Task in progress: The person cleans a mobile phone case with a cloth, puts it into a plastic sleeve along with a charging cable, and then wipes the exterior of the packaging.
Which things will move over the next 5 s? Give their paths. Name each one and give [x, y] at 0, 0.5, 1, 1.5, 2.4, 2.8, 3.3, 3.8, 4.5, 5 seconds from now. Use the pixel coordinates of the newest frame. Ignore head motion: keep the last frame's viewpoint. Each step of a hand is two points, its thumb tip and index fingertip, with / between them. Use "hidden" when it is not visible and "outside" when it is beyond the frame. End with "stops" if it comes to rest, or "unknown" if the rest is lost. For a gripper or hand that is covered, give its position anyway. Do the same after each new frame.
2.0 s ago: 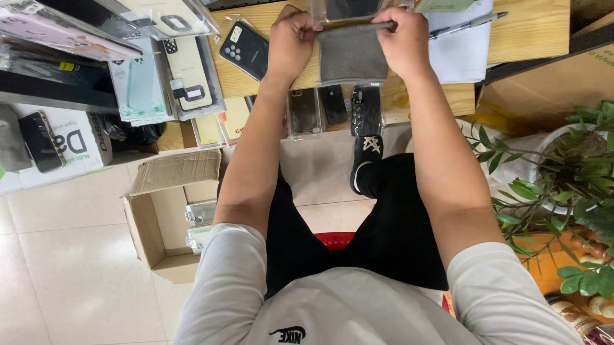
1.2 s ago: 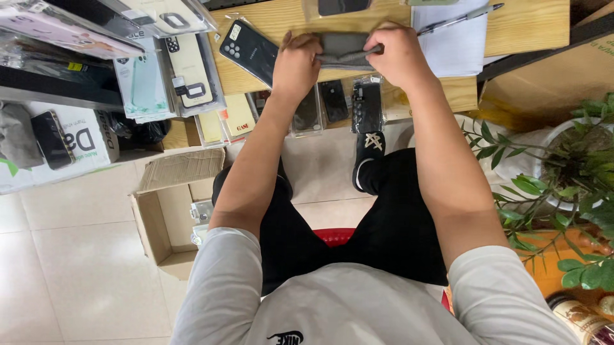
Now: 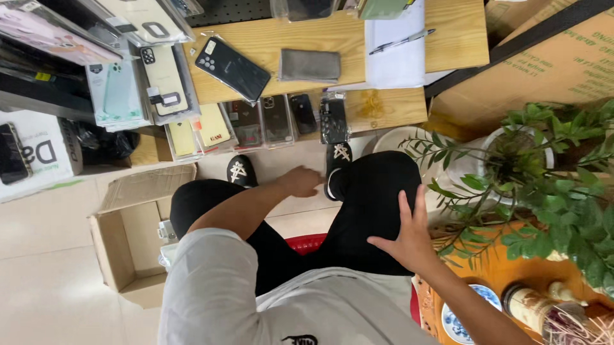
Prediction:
left hand: [317, 193]/[322, 183] [275, 189]/[270, 178] [262, 263]/[217, 213] [252, 242]/[189, 210] [358, 149]/[359, 110] [318, 134]/[323, 136] [323, 140]/[334, 118] [314, 106]/[306, 90] [315, 108]/[315, 90] [273, 125]/[275, 125]
right hand: [369, 239]/[403, 186] [382, 218]/[420, 167] [303, 127]/[312, 121] [361, 126]/[363, 116] [329, 109]/[329, 69] [289, 125]/[286, 87] [295, 133]/[282, 98] [295, 102]/[291, 78] [298, 105]/[292, 123] [343, 102]/[341, 108]

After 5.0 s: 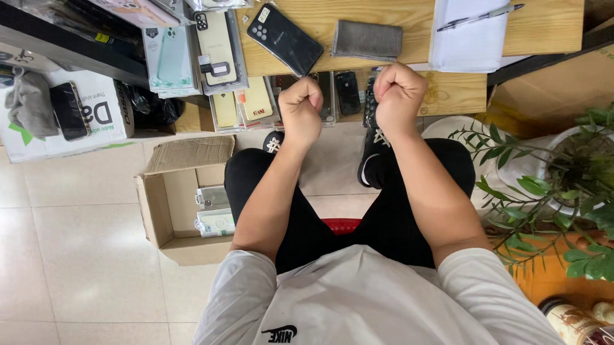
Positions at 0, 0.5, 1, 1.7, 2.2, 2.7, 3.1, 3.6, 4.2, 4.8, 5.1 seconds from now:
folded gray cleaning cloth: [367, 40] [367, 40] [365, 50] [324, 100] [313, 102] [341, 83] [380, 63] [377, 57] [366, 37] [320, 85] [312, 107]
black A52 phone case in clear plastic sleeve: [285, 40] [285, 40] [285, 40] [285, 40] [285, 40] [284, 42] [316, 65] [335, 60] [342, 81] [311, 62] [281, 56]
left hand: [309, 108]/[311, 109] [348, 91]/[316, 42] [316, 77]/[309, 64] [327, 72]/[324, 68] [325, 66]/[316, 62] [295, 64]/[294, 83] [319, 96]/[315, 90] [332, 106]/[327, 52] [337, 119]/[340, 72] [238, 88]/[281, 47] [258, 77]/[263, 36]
right hand: [386, 88]/[384, 95] [339, 75]/[366, 25] [357, 70]/[350, 44] [321, 87]/[317, 87] [316, 109]/[310, 101] [333, 64]/[328, 69] [380, 43]/[380, 51] [381, 44]/[376, 34] [333, 78]/[336, 39] [300, 155]/[291, 107] [295, 132]/[284, 131]

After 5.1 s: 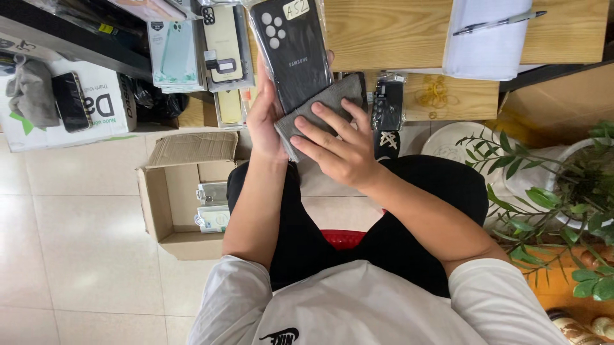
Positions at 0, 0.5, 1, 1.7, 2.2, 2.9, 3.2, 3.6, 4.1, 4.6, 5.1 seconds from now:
folded gray cleaning cloth: [323, 115] [418, 53] [345, 95] [307, 147] [390, 69] [329, 135] [331, 137] [381, 63] [337, 106] [314, 136] [369, 80]
black A52 phone case in clear plastic sleeve: [294, 59] [337, 95] [343, 103] [274, 74] [335, 99] [301, 91] [283, 79] [350, 107] [330, 102] [279, 73] [309, 102]
left hand: [268, 81]/[274, 37] [332, 107]/[324, 55] [293, 108]/[322, 82] [256, 75]/[243, 31] [319, 103]/[320, 61] [286, 91]/[287, 59] [265, 83]/[257, 47] [344, 109]/[340, 60] [279, 86]/[312, 50] [247, 66]/[268, 38] [292, 83]/[306, 52]
right hand: [305, 140]/[293, 138] [420, 71]/[416, 56] [324, 116]/[310, 103] [309, 154]/[293, 146] [402, 78]/[409, 57] [338, 143]/[324, 128] [341, 139]/[330, 123] [387, 73]/[391, 51] [315, 127]/[301, 119] [301, 156]/[287, 154] [376, 81]/[373, 61]

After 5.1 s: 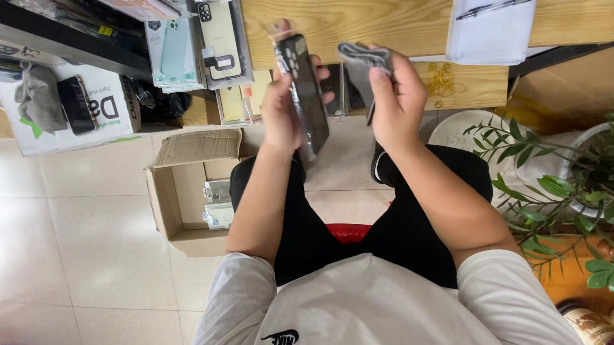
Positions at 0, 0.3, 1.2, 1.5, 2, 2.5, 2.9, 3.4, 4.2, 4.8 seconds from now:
folded gray cleaning cloth: [365, 69] [336, 79] [333, 117] [376, 62] [339, 92] [393, 49] [327, 98] [357, 64] [336, 81] [330, 83]
black A52 phone case in clear plastic sleeve: [304, 94] [333, 108] [271, 86] [330, 105] [333, 101] [336, 98] [336, 101] [335, 105] [334, 134] [333, 123]
left hand: [286, 76]/[301, 44] [326, 82]/[323, 45] [249, 67]/[276, 45] [319, 112]/[327, 54] [331, 108]/[336, 106] [332, 113]/[351, 69] [339, 108]/[343, 104] [339, 116]/[349, 74] [303, 121]/[331, 76] [301, 74]/[334, 47]
right hand: [373, 70]/[369, 49] [347, 96]/[336, 76] [342, 108]/[334, 96] [393, 70]/[389, 54] [341, 111]/[322, 102] [400, 63]/[401, 42] [336, 107]/[317, 96] [369, 68]/[359, 50] [348, 91]/[330, 83] [332, 97]/[327, 78]

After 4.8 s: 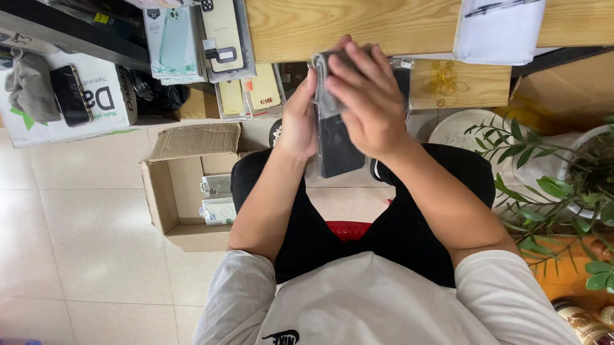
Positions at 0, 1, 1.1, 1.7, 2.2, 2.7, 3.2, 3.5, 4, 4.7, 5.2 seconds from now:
folded gray cleaning cloth: [338, 79] [332, 94] [335, 91] [324, 115] [398, 58] [350, 88] [357, 82] [346, 88] [421, 45] [398, 50] [401, 46]
black A52 phone case in clear plastic sleeve: [339, 120] [321, 88] [326, 80] [272, 60] [315, 63] [276, 62] [290, 70] [272, 64] [347, 48] [333, 63] [333, 63]
left hand: [308, 69]/[343, 42] [278, 54]/[322, 43] [289, 58]/[334, 56] [251, 58]/[267, 26] [336, 83]/[328, 66] [310, 67]/[298, 46] [322, 75]/[309, 58] [306, 67]/[289, 50] [360, 102]/[359, 116] outside outside
right hand: [339, 93]/[335, 74] [304, 138]/[292, 109] [309, 123]/[299, 101] [330, 112]/[328, 104] [398, 56]/[412, 31] [354, 86]/[355, 64] [358, 85]/[360, 61] [348, 86]/[349, 63] [403, 41]/[416, 21] [383, 44]/[398, 21] [381, 45]/[397, 20]

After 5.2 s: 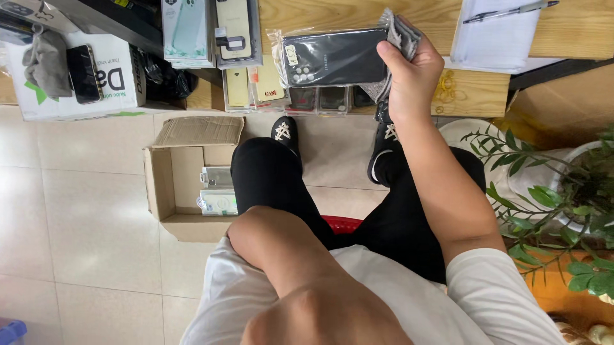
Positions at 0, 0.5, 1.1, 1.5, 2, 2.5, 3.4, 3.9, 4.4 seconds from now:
folded gray cleaning cloth: [398, 46] [395, 53] [390, 52] [392, 44] [339, 96] [372, 68] [355, 46] [341, 84] [310, 108]
black A52 phone case in clear plastic sleeve: [334, 58] [334, 64] [331, 66] [333, 58] [311, 68] [304, 61] [348, 92] [299, 55] [316, 60]
left hand: outside/[421, 332] [420, 336]/[426, 309] [347, 343]/[374, 319] [332, 331]/[374, 299] [284, 61]/[339, 49] [282, 63]/[320, 40] [344, 112]/[347, 73] [295, 69]/[293, 50] [261, 65]/[296, 34]
right hand: [379, 44]/[395, 22] [380, 48]/[395, 27] [373, 50]/[388, 27] [372, 48]/[389, 24] [322, 106]/[320, 99] [372, 64]/[375, 48] [347, 71]/[337, 43] [356, 88]/[351, 73] [305, 117]/[291, 100]

